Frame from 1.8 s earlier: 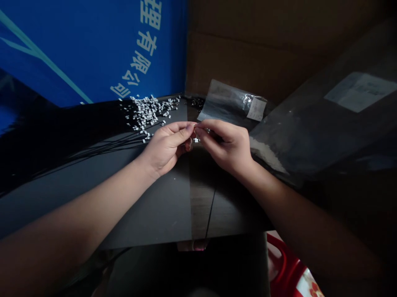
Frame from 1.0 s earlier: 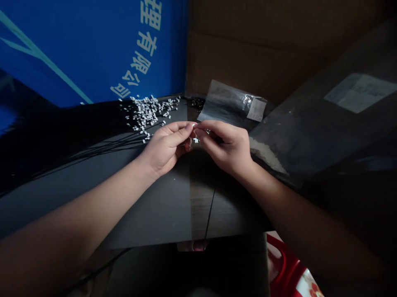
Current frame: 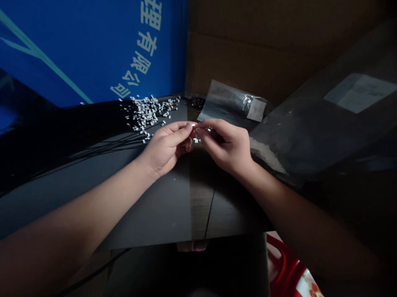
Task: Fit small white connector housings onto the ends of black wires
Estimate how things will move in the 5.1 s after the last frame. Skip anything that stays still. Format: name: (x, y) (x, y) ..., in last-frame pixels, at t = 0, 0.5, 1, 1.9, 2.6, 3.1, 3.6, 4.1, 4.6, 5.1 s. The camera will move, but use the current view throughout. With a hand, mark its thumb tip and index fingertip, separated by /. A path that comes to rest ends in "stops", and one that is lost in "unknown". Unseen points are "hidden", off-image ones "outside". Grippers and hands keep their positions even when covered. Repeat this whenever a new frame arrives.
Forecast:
thin black wire: (213, 193) (213, 193) (214, 194) (215, 192) (216, 192) (216, 192) (218, 190) (219, 189) stops
left hand: (198, 123)/(196, 127) (200, 126)/(199, 132) (201, 128)/(199, 134) (195, 132)/(194, 137) (196, 131)/(193, 136) (197, 130)/(193, 136) (192, 124)/(187, 129) stops
right hand: (202, 133)/(195, 131) (199, 133)/(195, 126) (200, 132)/(194, 130) (198, 133)/(194, 131) (197, 133)/(193, 133) (198, 133)/(193, 133) (193, 131)/(195, 130) (194, 127)/(202, 131) (191, 130)/(199, 134) (194, 132)/(188, 132)

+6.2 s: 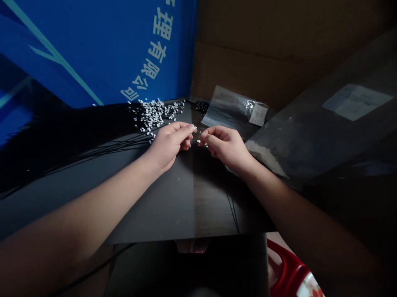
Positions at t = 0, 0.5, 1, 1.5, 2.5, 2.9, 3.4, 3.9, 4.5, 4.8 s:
left hand: (196, 127)/(194, 132) (200, 130)/(196, 135) (201, 131)/(198, 135) (203, 131)/(198, 135) (203, 132)/(199, 136) (203, 132)/(199, 137) (202, 133)/(199, 137) (201, 135)/(197, 139) stops

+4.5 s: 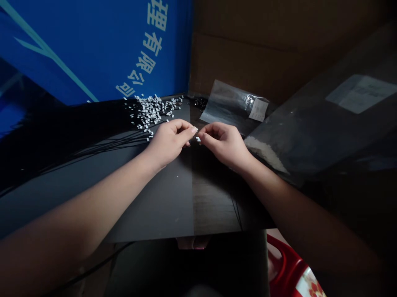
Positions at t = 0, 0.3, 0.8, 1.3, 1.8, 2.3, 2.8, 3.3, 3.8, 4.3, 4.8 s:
left hand: (198, 130)/(194, 135) (197, 131)/(195, 134) (197, 136)/(192, 141) (196, 138)/(195, 140) (198, 136)/(195, 141) (200, 136)/(197, 139) (199, 135)/(197, 139) (195, 136)/(194, 138) stops

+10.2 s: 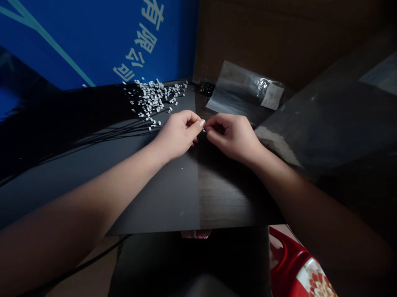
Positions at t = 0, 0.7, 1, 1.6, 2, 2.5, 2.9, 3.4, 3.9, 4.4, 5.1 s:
thin black wire: hidden hidden (235, 182) (229, 180) (232, 178) (228, 173) (219, 174) (219, 174) (219, 175) (223, 175) (234, 181)
small white connector housing: (203, 122) (202, 120) (203, 116) (203, 113) (203, 113) (207, 112) (208, 112) (208, 112) (208, 113) (207, 111) (204, 113)
left hand: (203, 123)/(202, 128) (202, 121)/(199, 128) (203, 116)/(201, 124) (207, 114)/(203, 122) (206, 115)/(203, 121) (207, 113)/(205, 116) (206, 112)/(205, 115) (207, 111)/(206, 116) (205, 112)/(204, 116) (210, 111)/(204, 118) (204, 114)/(200, 121)
right hand: (210, 132)/(206, 134) (208, 125)/(201, 126) (209, 121)/(203, 122) (211, 119)/(205, 118) (210, 119)/(204, 118) (216, 120)/(210, 115) (214, 120)/(209, 114) (213, 119)/(207, 115) (213, 119)/(207, 115) (213, 116)/(205, 117) (208, 124)/(208, 129)

